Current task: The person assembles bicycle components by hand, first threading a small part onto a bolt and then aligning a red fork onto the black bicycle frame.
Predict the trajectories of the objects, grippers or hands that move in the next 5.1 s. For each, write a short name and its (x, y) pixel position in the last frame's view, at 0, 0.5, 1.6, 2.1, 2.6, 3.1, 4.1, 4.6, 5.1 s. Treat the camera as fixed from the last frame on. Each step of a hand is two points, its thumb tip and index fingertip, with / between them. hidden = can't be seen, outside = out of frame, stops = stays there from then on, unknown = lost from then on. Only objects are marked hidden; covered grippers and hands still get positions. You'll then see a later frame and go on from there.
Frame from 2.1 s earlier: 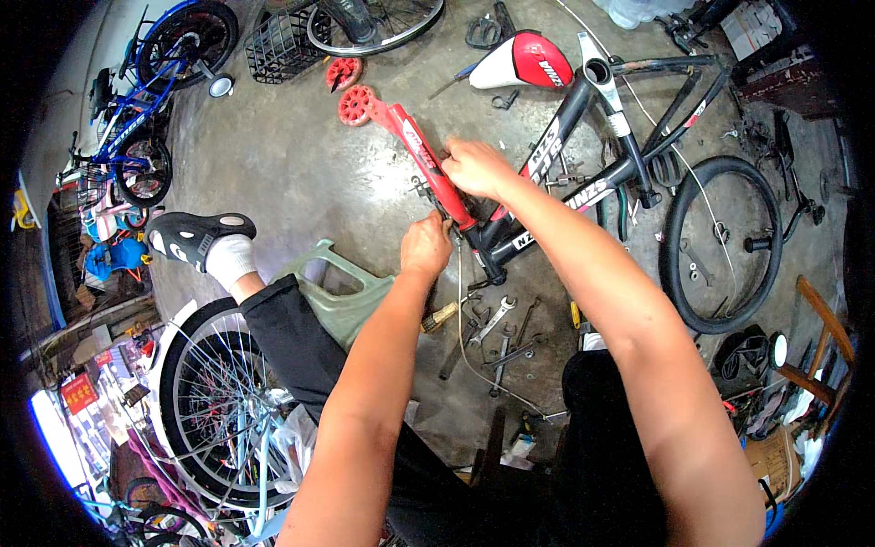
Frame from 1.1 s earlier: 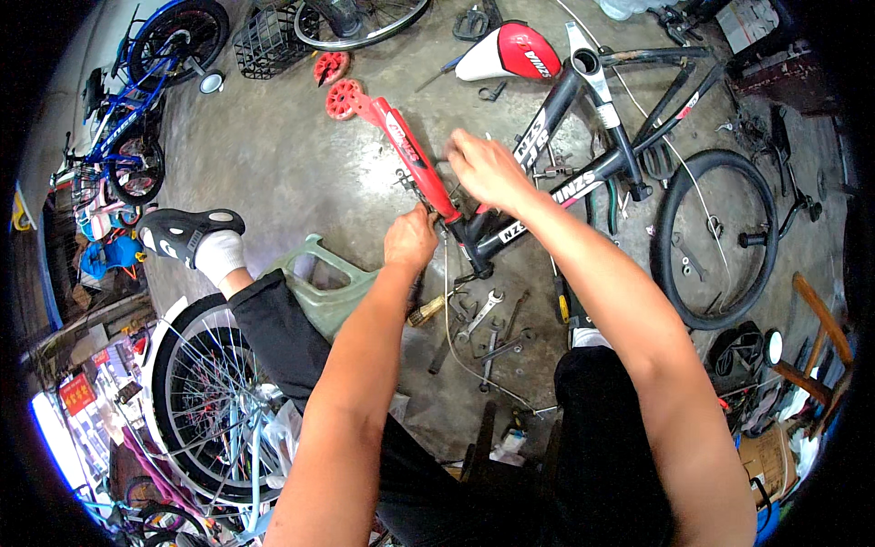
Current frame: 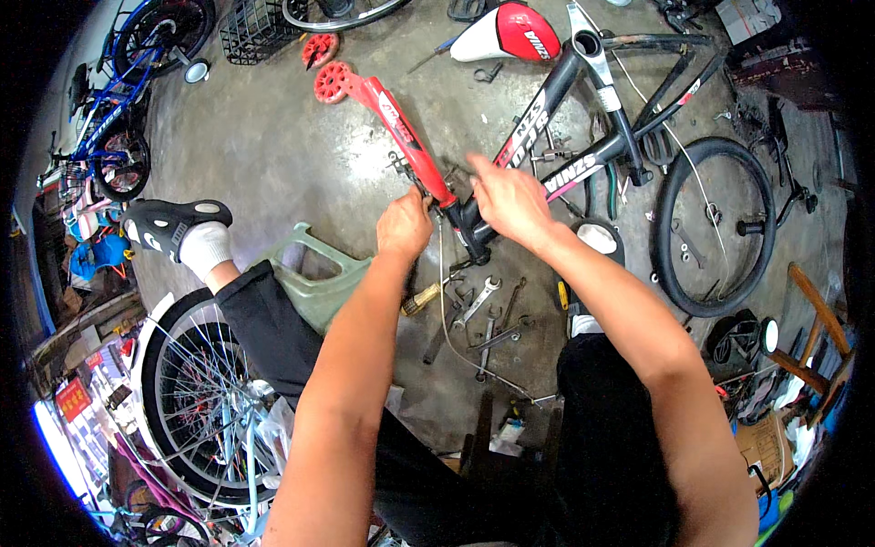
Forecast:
small dark metal wrench: (465, 170) (469, 163) (441, 160) (464, 232) (468, 167) (448, 159) (459, 163) (446, 162) (462, 230)
right hand: (478, 184)/(476, 160) (486, 172)/(487, 164) (414, 113)/(430, 130) (484, 241)/(482, 233) (468, 142)/(477, 137) (435, 124)/(444, 128) (453, 128)/(462, 131) (427, 126)/(436, 144) (482, 242)/(482, 234)

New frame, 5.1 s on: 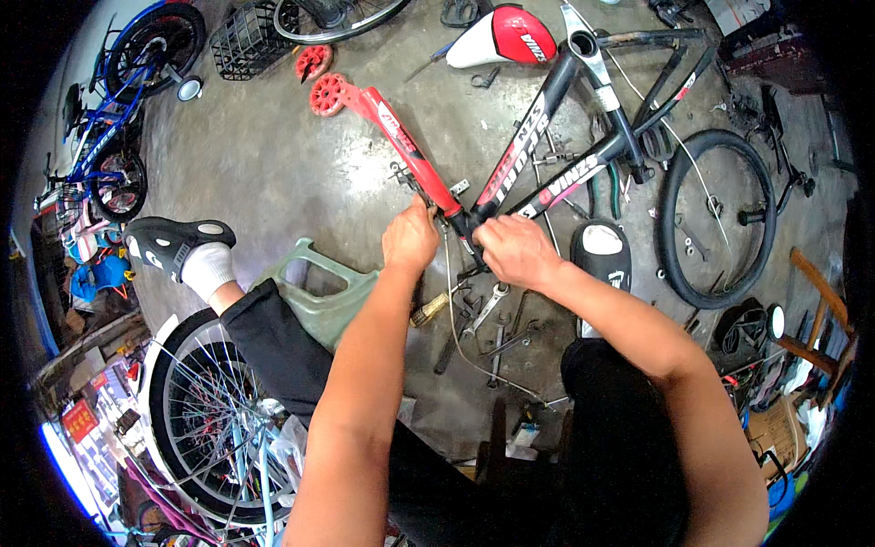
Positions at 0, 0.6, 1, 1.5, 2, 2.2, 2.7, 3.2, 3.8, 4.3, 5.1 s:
small dark metal wrench: (468, 238) (456, 167) (447, 167) (448, 179) (482, 226) (479, 167) (453, 171) (468, 244) (475, 170) (456, 178) (467, 241)
right hand: (488, 249)/(488, 241) (455, 133)/(463, 139) (429, 136)/(436, 137) (422, 144)/(437, 146) (496, 228)/(495, 218) (486, 171)/(484, 161) (441, 133)/(450, 137) (482, 255)/(482, 244) (482, 165)/(484, 161) (443, 148)/(446, 148) (479, 250)/(478, 242)

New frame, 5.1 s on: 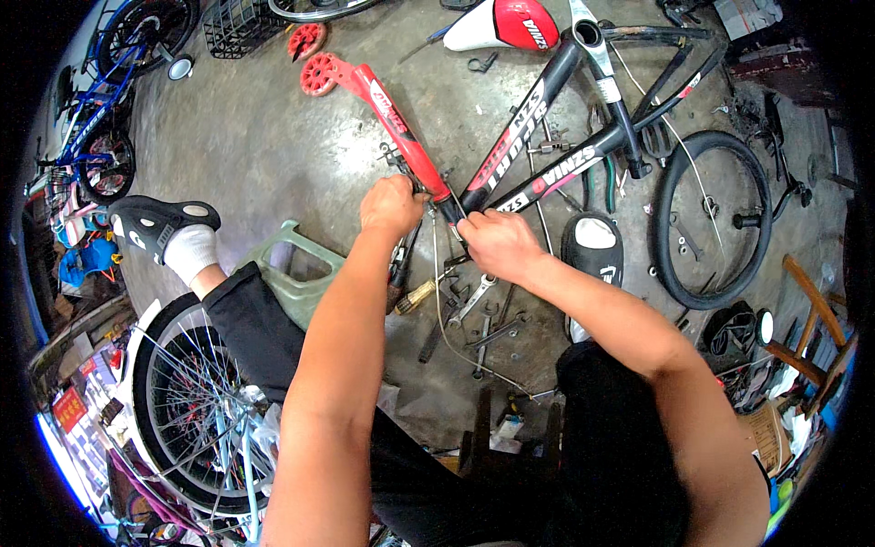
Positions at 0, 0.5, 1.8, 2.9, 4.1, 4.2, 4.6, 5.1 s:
small dark metal wrench: (457, 228) (473, 176) (466, 165) (463, 226) (454, 157) (454, 154) (450, 147) (460, 223)
right hand: (468, 238)/(467, 229) (485, 181)/(489, 172) (481, 160)/(482, 159) (477, 241)/(479, 231) (453, 134)/(453, 133) (449, 134)/(451, 136) (440, 120)/(450, 131) (464, 229)/(468, 220)

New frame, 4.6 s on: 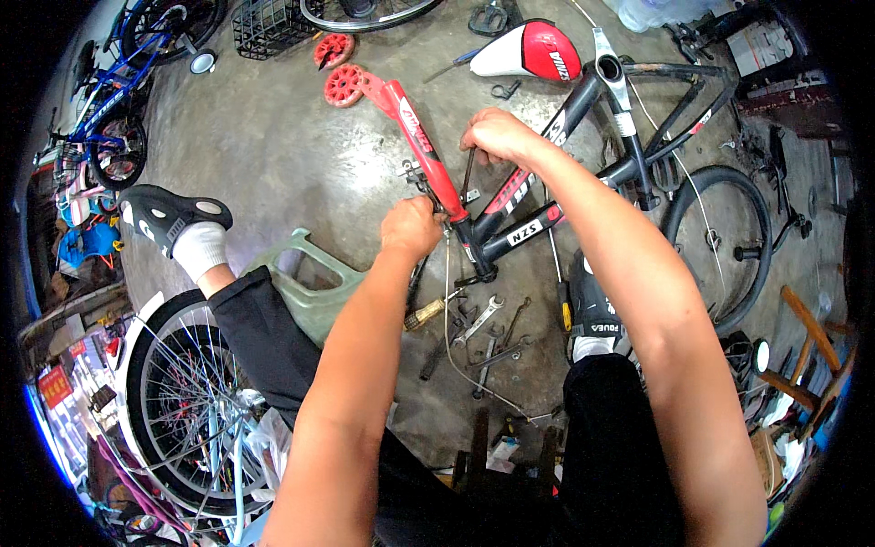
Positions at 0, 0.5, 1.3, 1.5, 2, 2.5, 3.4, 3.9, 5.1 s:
small dark metal wrench: (469, 170) (474, 245) (470, 172) (462, 176) (470, 245) (468, 228) (466, 200) (462, 199) (465, 91)
right hand: (462, 142)/(470, 154) (478, 251)/(482, 243) (468, 138)/(470, 137) (453, 141)/(458, 142) (485, 255)/(484, 251) (471, 173)/(475, 160) (475, 198)/(476, 193) (474, 194)/(474, 190) (473, 92)/(465, 88)

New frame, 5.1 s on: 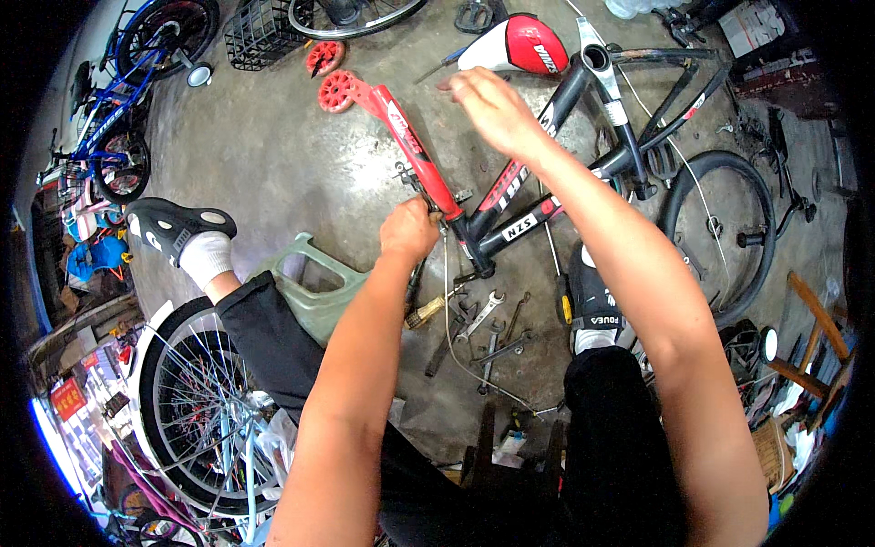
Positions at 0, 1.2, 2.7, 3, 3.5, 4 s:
small dark metal wrench: (451, 90) (470, 162) (473, 193) (468, 158) (453, 170) (449, 157)
right hand: (459, 91)/(452, 88) (478, 135)/(479, 132) (485, 186)/(481, 168) (470, 137)/(462, 131) (450, 142)/(443, 131) (449, 153)/(450, 145)

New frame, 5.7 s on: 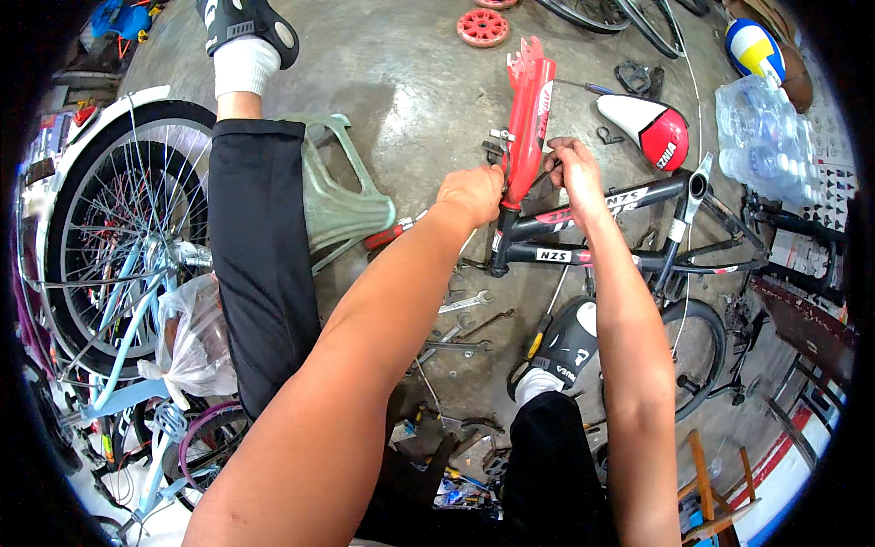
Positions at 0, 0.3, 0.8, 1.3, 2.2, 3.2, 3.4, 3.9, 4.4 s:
small dark metal wrench: (541, 176) (487, 259) (549, 180) (541, 178) (537, 187) (540, 177) (540, 177) (496, 240) (548, 177)
right hand: (559, 150)/(548, 145) (494, 279)/(490, 264) (584, 155)/(572, 145) (563, 149)/(554, 147) (547, 177)/(547, 171) (568, 154)/(558, 140) (560, 156)/(551, 141) (502, 263)/(500, 255) (575, 157)/(568, 142)

